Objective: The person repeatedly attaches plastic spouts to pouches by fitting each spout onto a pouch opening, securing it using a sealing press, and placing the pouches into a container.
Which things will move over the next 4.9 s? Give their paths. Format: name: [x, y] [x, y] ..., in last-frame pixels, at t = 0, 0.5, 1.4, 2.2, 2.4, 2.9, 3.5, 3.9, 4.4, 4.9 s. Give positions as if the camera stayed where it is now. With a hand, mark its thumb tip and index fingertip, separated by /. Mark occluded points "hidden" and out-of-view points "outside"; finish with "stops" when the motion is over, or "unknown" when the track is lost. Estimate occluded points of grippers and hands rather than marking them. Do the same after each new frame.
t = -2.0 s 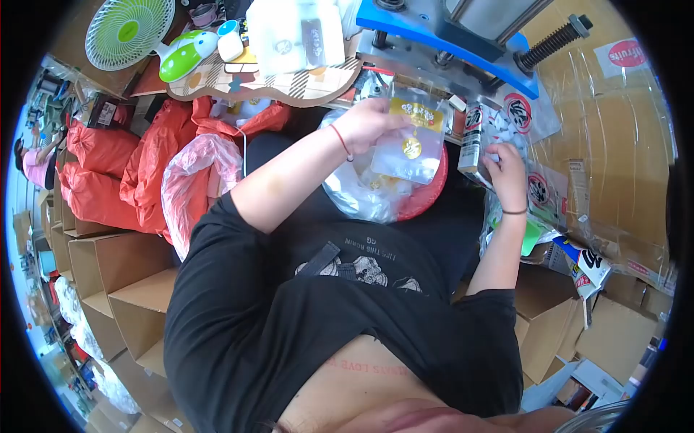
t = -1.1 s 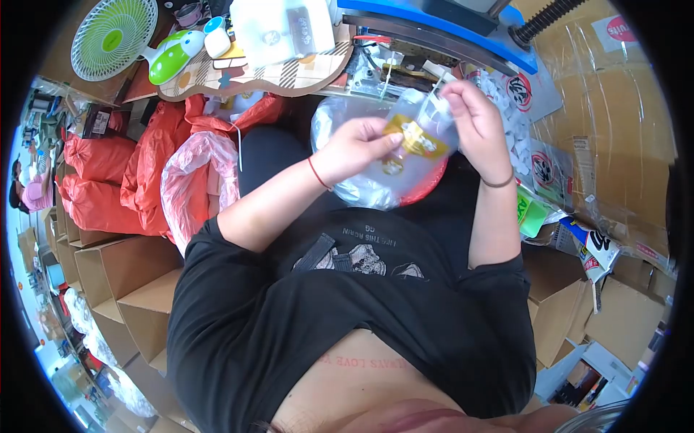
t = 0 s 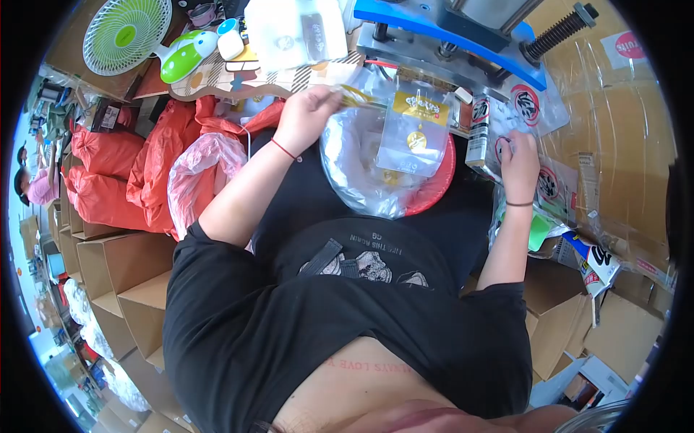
clear pouch with gold label: [358, 95] [415, 155] [415, 126] [415, 126] hidden hidden hidden hidden hidden hidden
clear pouch with gold label: hidden [298, 30] [298, 30] [378, 127] [418, 153] [435, 180] [421, 138] [421, 138] hidden hidden
clear pouch with gold label: hidden hidden hidden hidden [300, 33] [300, 33] [303, 41] [415, 132] [422, 148] [418, 124]
white plastic spout: hidden hidden hidden [510, 146] [466, 135] [454, 131] hidden hidden hidden hidden
white plastic spout: hidden hidden hidden hidden hidden hidden [514, 151] [460, 115] [433, 101] hidden
left hand: [339, 96]/[342, 94] [405, 156]/[402, 155] [392, 91]/[373, 73] [364, 132]/[364, 132] [405, 157]/[399, 155] [432, 176]/[439, 171] [337, 92]/[328, 59] [392, 140]/[389, 139] [419, 153]/[426, 147] [336, 79]/[326, 45]
right hand: [506, 141]/[512, 134] [494, 139]/[495, 131] [498, 146]/[494, 127] [503, 149]/[512, 141] [469, 136]/[468, 127] [503, 128]/[506, 114] [506, 149]/[507, 145] [459, 112]/[458, 110] [510, 150]/[517, 133] [496, 169]/[498, 165]

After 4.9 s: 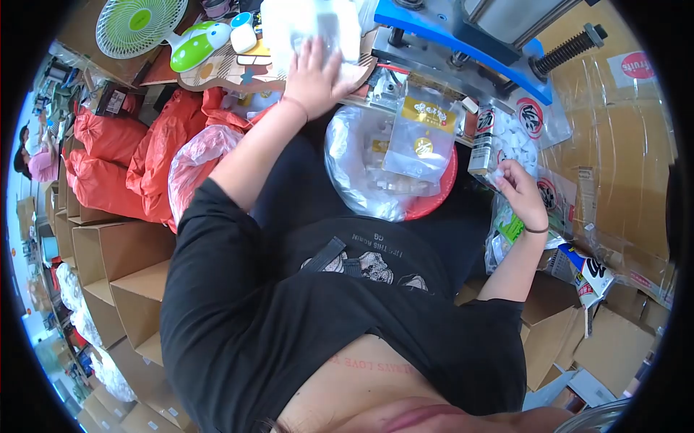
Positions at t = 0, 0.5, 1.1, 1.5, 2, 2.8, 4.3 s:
clear pouch with gold label: [314, 39] [417, 142] [443, 188] [444, 192] [428, 131] [422, 136] hidden
clear pouch with gold label: hidden hidden [316, 37] [316, 37] [316, 37] [379, 104] [423, 133]
clear pouch with gold label: hidden hidden hidden hidden hidden [315, 31] [354, 83]
white plastic spout: [497, 175] [465, 137] [478, 146] [474, 157] [436, 85] hidden hidden
left hand: [346, 80]/[340, 46] [402, 146]/[396, 143] [436, 190]/[440, 188] [437, 191]/[441, 191] [428, 130]/[432, 124] [367, 115]/[368, 116] [333, 96]/[341, 86]
right hand: [498, 179]/[500, 175] [464, 137]/[462, 127] [486, 136]/[481, 137] [481, 143]/[477, 147] [498, 169]/[501, 147] [500, 139]/[503, 133] [510, 154]/[518, 147]

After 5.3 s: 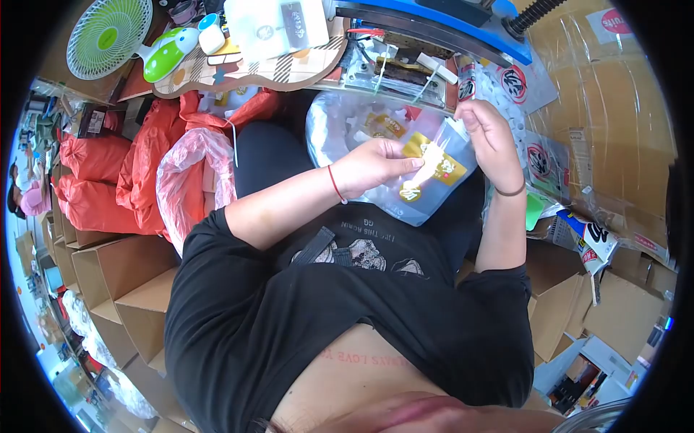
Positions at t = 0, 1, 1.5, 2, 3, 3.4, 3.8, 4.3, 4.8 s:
clear pouch with gold label: [427, 170] [400, 108] hidden hidden hidden hidden hidden hidden hidden
clear pouch with gold label: [278, 24] [314, 80] [408, 136] [396, 105] hidden hidden hidden hidden hidden
clear pouch with gold label: hidden hidden [277, 25] [277, 25] [399, 135] [402, 117] [398, 107] [398, 107] hidden
clear pouch with gold label: hidden hidden hidden hidden [277, 24] [277, 24] [278, 27] [381, 104] [406, 129]
white plastic spout: hidden [515, 121] [432, 93] hidden hidden hidden hidden hidden hidden
white plastic spout: hidden hidden hidden [501, 127] [423, 90] [412, 67] hidden hidden hidden
white plastic spout: hidden hidden hidden hidden hidden [479, 133] [473, 116] [431, 90] [416, 78]
left hand: [421, 164]/[424, 167] [316, 87]/[319, 71] [399, 133]/[401, 137] [402, 103]/[408, 96] [396, 132]/[394, 136] [403, 116]/[408, 109] [323, 43]/[299, 15] [364, 116]/[360, 112] [411, 136]/[419, 125]
right hand: [459, 116]/[457, 111] [513, 122]/[514, 114] [438, 96]/[432, 90] [510, 114]/[502, 104] [428, 91]/[426, 84] [487, 100]/[476, 101] [470, 121]/[472, 104] [438, 91]/[434, 83] [479, 112]/[482, 99]

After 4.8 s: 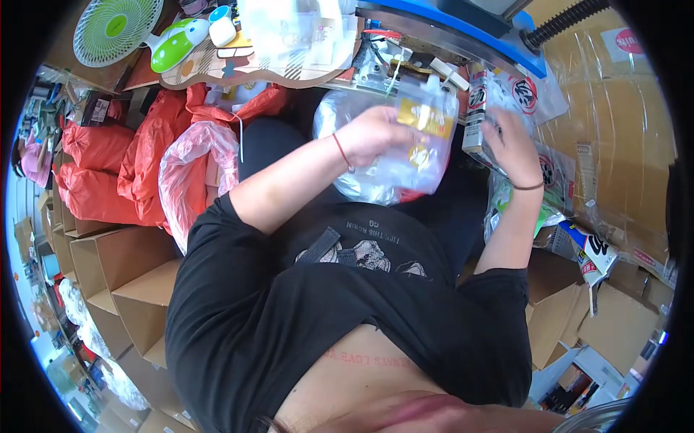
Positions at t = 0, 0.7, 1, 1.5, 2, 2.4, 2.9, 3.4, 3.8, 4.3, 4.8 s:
clear pouch with gold label: [419, 134] [412, 111] [412, 111] hidden hidden hidden hidden hidden hidden hidden hidden
clear pouch with gold label: [301, 38] [351, 66] [408, 117] [434, 182] [414, 109] [411, 113] [411, 113] hidden hidden hidden hidden
clear pouch with gold label: hidden hidden hidden [295, 21] [295, 21] [296, 25] [399, 126] [428, 159] [411, 118] [411, 118] hidden
clear pouch with gold label: hidden hidden hidden hidden hidden hidden hidden [293, 21] [293, 21] [377, 92] [427, 159]
white plastic spout: hidden [506, 142] [467, 106] [443, 83] [423, 66] [427, 75] [432, 86] hidden hidden hidden hidden
white plastic spout: hidden hidden hidden hidden hidden [495, 124] [456, 117] [447, 113] hidden hidden hidden
white plastic spout: hidden hidden hidden hidden hidden hidden hidden hidden [498, 131] [446, 123] [451, 114]
left hand: [422, 141]/[430, 131] [334, 81]/[335, 71] [394, 129]/[388, 125] [430, 160]/[431, 163] [414, 105]/[418, 100] [336, 66]/[326, 34] [390, 130]/[383, 125] [427, 157]/[434, 155] [372, 53]/[353, 37] [359, 95]/[360, 96] [425, 162]/[430, 162]
right hand: [490, 120]/[494, 108] [496, 142]/[499, 132] [472, 101]/[462, 96] [464, 111]/[463, 110] [491, 130]/[492, 109] [498, 128]/[499, 113] [466, 112]/[461, 106] [493, 116]/[492, 100] [492, 137]/[497, 124] [453, 118]/[451, 110] [459, 112]/[455, 105]

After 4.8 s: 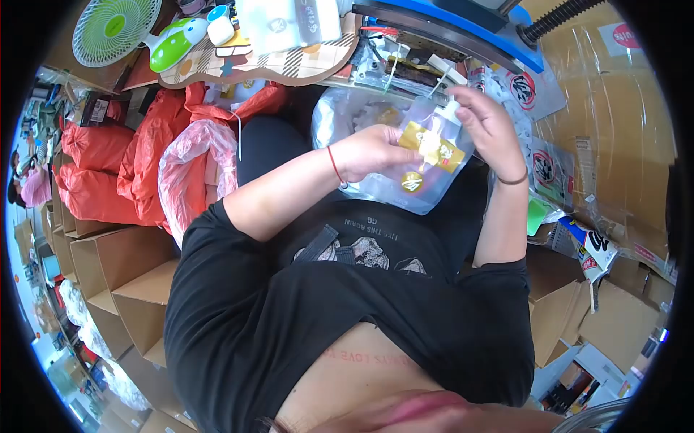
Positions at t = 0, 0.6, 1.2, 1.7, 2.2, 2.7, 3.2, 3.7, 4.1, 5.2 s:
clear pouch with gold label: [425, 155] [409, 109] hidden hidden hidden hidden hidden hidden hidden hidden
clear pouch with gold label: [290, 22] [292, 26] [411, 123] [413, 107] [410, 107] hidden hidden hidden hidden hidden
clear pouch with gold label: hidden hidden [288, 19] [288, 19] [331, 70] [420, 125] [411, 106] [409, 108] hidden hidden
clear pouch with gold label: hidden hidden hidden hidden hidden [292, 13] [292, 13] [322, 69] [414, 115] [400, 130]
white plastic spout: hidden [487, 117] [430, 86] [420, 60] hidden hidden hidden hidden hidden hidden
white plastic spout: hidden hidden hidden hidden [497, 141] [441, 84] [417, 59] hidden hidden hidden
white plastic spout: hidden hidden hidden hidden hidden hidden hidden [493, 127] [431, 84] [422, 94]
left hand: [423, 157]/[428, 157] [330, 64]/[319, 30] [397, 127]/[394, 130] [413, 102]/[415, 98] [332, 90]/[335, 60] [407, 132]/[406, 135] [413, 105]/[418, 100] [325, 85]/[325, 57] [393, 123]/[391, 124] [394, 121]/[391, 122]
right hand: [457, 107]/[452, 101] [487, 121]/[488, 114] [435, 91]/[434, 86] [480, 124]/[487, 109] [499, 145]/[499, 139] [453, 87]/[449, 82] [496, 110]/[489, 99] [492, 123]/[489, 117] [442, 89]/[441, 80] [490, 142]/[494, 135]

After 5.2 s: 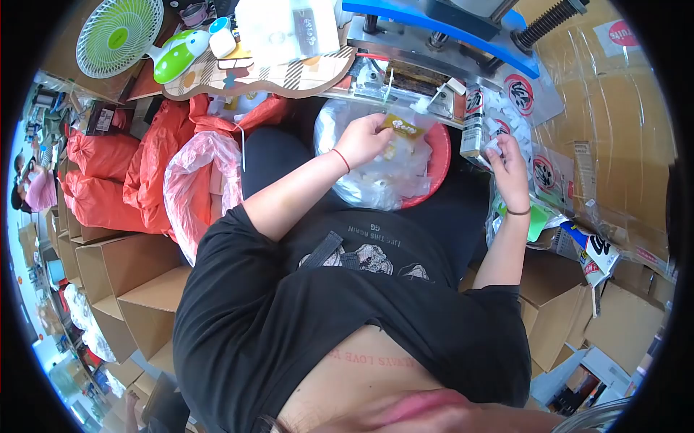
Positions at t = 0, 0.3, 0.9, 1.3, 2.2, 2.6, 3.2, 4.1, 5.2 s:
clear pouch with gold label: [399, 141] [403, 151] [411, 152] [404, 152] [403, 160] [410, 147] [427, 127] hidden hidden
clear pouch with gold label: [290, 28] [290, 28] [290, 28] [290, 28] [290, 28] [290, 28] [290, 28] [293, 28] [425, 181]
white plastic spout: [420, 105] [420, 105] [420, 105] [419, 99] [428, 120] [412, 97] hidden hidden hidden
white plastic spout: [492, 146] [495, 144] hidden hidden hidden hidden hidden hidden [446, 140]
left hand: [394, 131]/[391, 132] [397, 136]/[395, 135] [403, 132]/[412, 132] [402, 135]/[410, 134] [406, 145]/[409, 149] [406, 137]/[413, 133] [393, 111]/[397, 113] [339, 76]/[316, 40] [416, 168]/[422, 173]
right hand: [490, 149]/[493, 142] [490, 149]/[495, 139] [436, 134]/[440, 128] [419, 109]/[424, 102] [435, 117]/[439, 118] [493, 140]/[494, 134] [476, 261]/[471, 258] [448, 219]/[456, 217] [453, 129]/[442, 121]

